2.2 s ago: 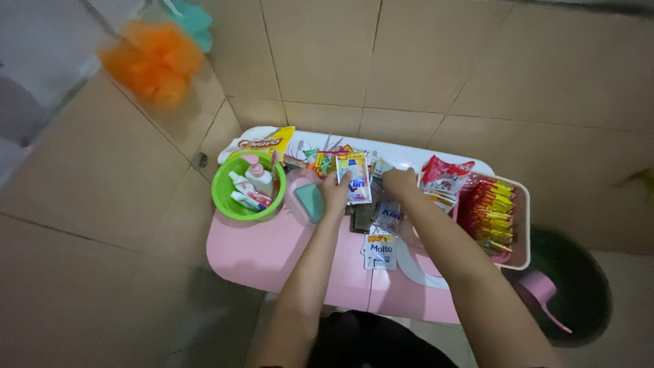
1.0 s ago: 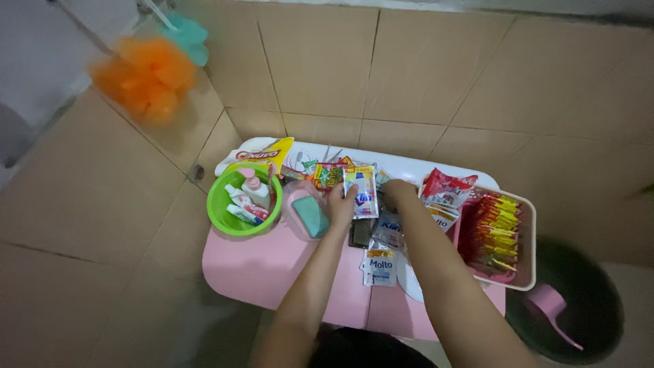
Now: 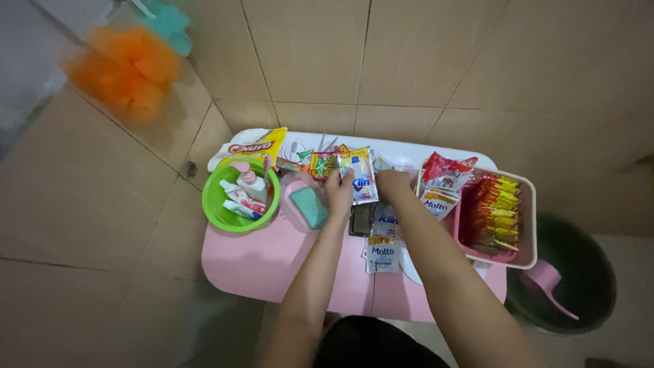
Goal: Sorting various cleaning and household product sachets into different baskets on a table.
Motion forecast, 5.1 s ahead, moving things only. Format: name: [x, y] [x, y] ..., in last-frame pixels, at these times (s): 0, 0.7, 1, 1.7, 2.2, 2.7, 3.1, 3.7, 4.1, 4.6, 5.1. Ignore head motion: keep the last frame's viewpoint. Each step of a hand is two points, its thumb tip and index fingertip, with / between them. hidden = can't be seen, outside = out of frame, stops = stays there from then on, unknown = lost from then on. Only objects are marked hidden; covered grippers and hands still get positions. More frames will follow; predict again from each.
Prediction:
stack of So Klin detergent sachets: [358, 176] [349, 168] [369, 181] [360, 176] [354, 174] [447, 183] [505, 179] [527, 173] [489, 174] [439, 184] [436, 187]
So Klin detergent sachet: [384, 192] [395, 168] [379, 178] hidden hidden hidden hidden hidden hidden hidden hidden
So Klin detergent sachet: [385, 218] [385, 218] [385, 218] [393, 218] [404, 166] [459, 187] hidden hidden hidden hidden hidden
left hand: [351, 172]/[351, 173] [335, 162]/[334, 156] [350, 165]/[352, 161] [355, 171]/[350, 167] [347, 169]/[342, 165] [427, 174]/[432, 162] [462, 200]/[461, 161] [449, 210]/[453, 176] [427, 199]/[426, 195] [419, 209]/[419, 206] [422, 207]/[422, 208]
right hand: [382, 194]/[382, 187] [393, 156]/[396, 152] [373, 153]/[372, 149] [383, 188]/[396, 190] [408, 151]/[411, 156] [455, 168]/[465, 156] [515, 172]/[525, 165] [552, 168]/[562, 158] [510, 163]/[518, 149] [446, 169]/[447, 162] [440, 192]/[444, 182]

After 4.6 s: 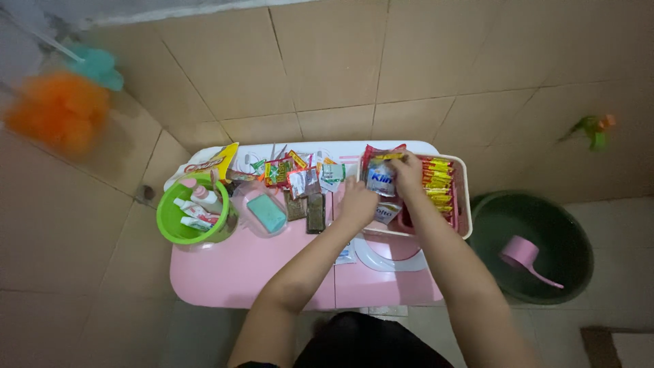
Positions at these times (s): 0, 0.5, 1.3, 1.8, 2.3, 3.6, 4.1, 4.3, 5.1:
red Molto sachet: hidden hidden hidden hidden hidden [300, 171] [273, 165] [263, 164] [266, 172]
green and white sachet: [332, 174] [332, 174] [332, 174] [332, 174] [332, 174] hidden hidden hidden [351, 190]
left hand: [368, 200]/[369, 198] [371, 199]/[372, 199] [374, 193]/[381, 190] [337, 178]/[335, 166] [342, 191]/[343, 179] [311, 191]/[315, 183] [278, 174]/[261, 162] [273, 174]/[256, 160] [309, 188]/[295, 164]
right hand: [390, 160]/[390, 153] [388, 182]/[391, 173] [372, 223]/[372, 211] [375, 218]/[379, 209] [387, 212]/[383, 207] [325, 171]/[324, 170] [325, 165]/[329, 160] [324, 171]/[328, 166] [344, 169]/[347, 159]

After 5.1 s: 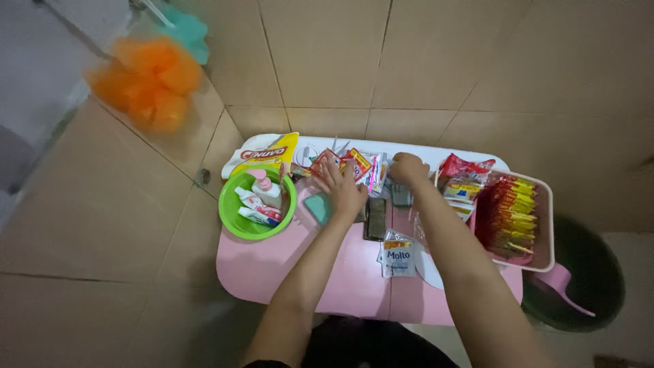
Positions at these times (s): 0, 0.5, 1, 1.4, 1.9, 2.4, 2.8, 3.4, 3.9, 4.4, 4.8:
bunch of white Molto sachets: hidden [400, 170] [415, 166] [409, 171] [348, 154] [349, 154] [366, 153] [386, 153] [383, 155] [388, 173] [397, 182]
white Molto sachets: hidden hidden hidden hidden [376, 162] [376, 167] [405, 139] [410, 158] [442, 150] [412, 168] [408, 180]
green and white sachet: [401, 193] [391, 211] stops
left hand: [362, 187]/[351, 160] [375, 175]/[359, 160] [388, 164]/[398, 163] [381, 161]/[399, 158] [341, 158]/[338, 149] [343, 156]/[339, 149] [354, 157]/[359, 151] [395, 167]/[394, 157] [384, 169]/[380, 158] [388, 153]/[390, 144] [385, 150]/[395, 154]
right hand: [394, 169]/[395, 159] [403, 157]/[408, 152] [442, 146]/[438, 146] [413, 145]/[412, 142] [380, 161]/[391, 150] [381, 160]/[388, 163] [422, 129]/[418, 129] [426, 146]/[425, 149] [460, 142]/[457, 144] [423, 150]/[418, 146] [401, 167]/[396, 160]

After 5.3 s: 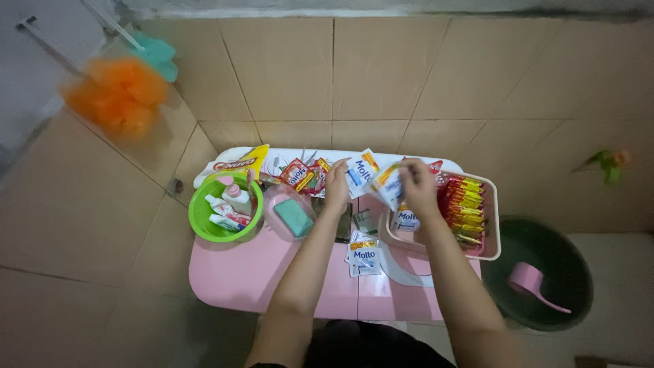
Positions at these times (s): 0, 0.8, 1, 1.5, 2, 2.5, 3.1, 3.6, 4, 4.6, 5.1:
bunch of white Molto sachets: [361, 174] [398, 177] [405, 180] [414, 205] [410, 221] [420, 204] [415, 203] [419, 211] stops
white Molto sachets: [389, 185] [401, 178] hidden hidden hidden hidden hidden hidden hidden hidden hidden
small pile of white Molto sachets: [364, 258] [364, 258] [364, 258] [364, 258] [364, 258] [364, 258] [364, 258] [364, 258] [372, 261] [366, 252] [376, 239]
left hand: [345, 165]/[354, 161] [374, 181]/[375, 172] [387, 176]/[386, 159] [409, 206]/[406, 187] [404, 213]/[412, 207] [406, 209]/[410, 210] [402, 216]/[400, 212] [411, 220]/[411, 214] [370, 232]/[366, 228] [360, 248]/[357, 246] [362, 235]/[363, 225]
right hand: [399, 173]/[399, 168] [403, 180]/[407, 168] [406, 182]/[415, 164] [419, 206]/[421, 197] [417, 219]/[418, 216] [394, 233]/[393, 229] [399, 234]/[394, 225] [416, 232]/[414, 227] [379, 237]/[375, 228] [363, 246]/[364, 236] [383, 239]/[380, 229]

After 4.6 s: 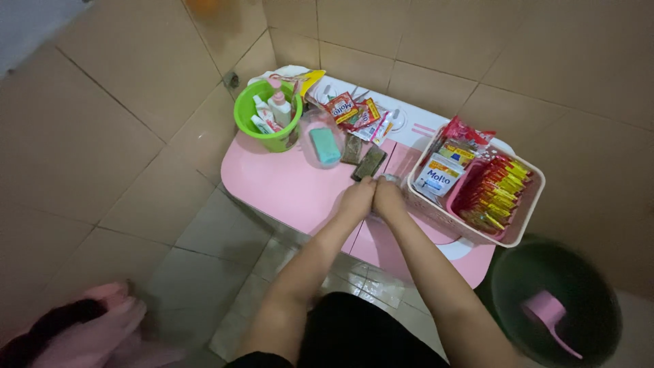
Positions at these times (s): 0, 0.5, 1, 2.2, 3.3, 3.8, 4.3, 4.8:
small pile of white Molto sachets: [376, 199] [390, 185] [436, 166] [438, 156] [428, 165] [427, 177] [432, 170] [431, 171]
left hand: [371, 189]/[370, 187] [376, 174]/[382, 166] [417, 162]/[416, 162] [410, 141]/[401, 117] [420, 198]/[418, 190] [418, 180]/[424, 176] [425, 163]/[431, 166] [431, 160]/[434, 159]
right hand: [375, 191]/[380, 183] [395, 178]/[395, 170] [449, 166]/[458, 159] [449, 161]/[453, 149] [435, 186]/[432, 177] [445, 192]/[442, 184] [403, 190]/[399, 189] [400, 193]/[405, 194]

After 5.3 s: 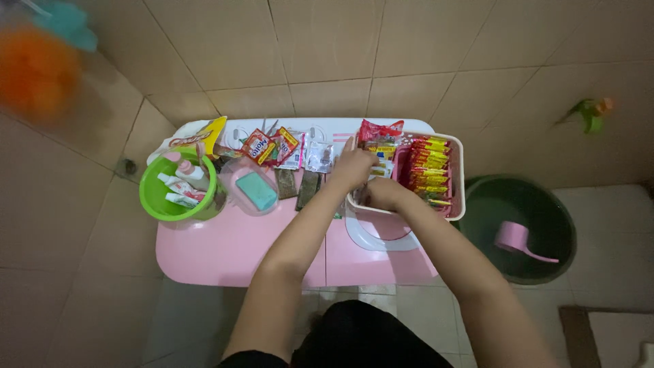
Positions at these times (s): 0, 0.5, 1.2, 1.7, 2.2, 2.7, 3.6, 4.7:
small pile of white Molto sachets: [379, 171] [376, 184] [376, 178] [380, 180] [382, 181] [383, 183] [375, 189] [375, 189]
silver sachet: [319, 156] [319, 156] [319, 156] [319, 156] [319, 156] [319, 156] [310, 162] [284, 170]
left hand: [367, 168]/[375, 167] [372, 199]/[373, 199] [373, 207]/[374, 202] [378, 211]/[380, 204] [381, 215]/[377, 205] [379, 214]/[379, 205] [327, 176]/[331, 157] [306, 180]/[300, 166]
right hand: [368, 208]/[365, 205] [378, 182]/[377, 174] [387, 200]/[380, 194] [382, 204]/[370, 194] [382, 207]/[381, 205] [385, 206]/[381, 204] [371, 162]/[370, 153] [330, 158]/[334, 152]

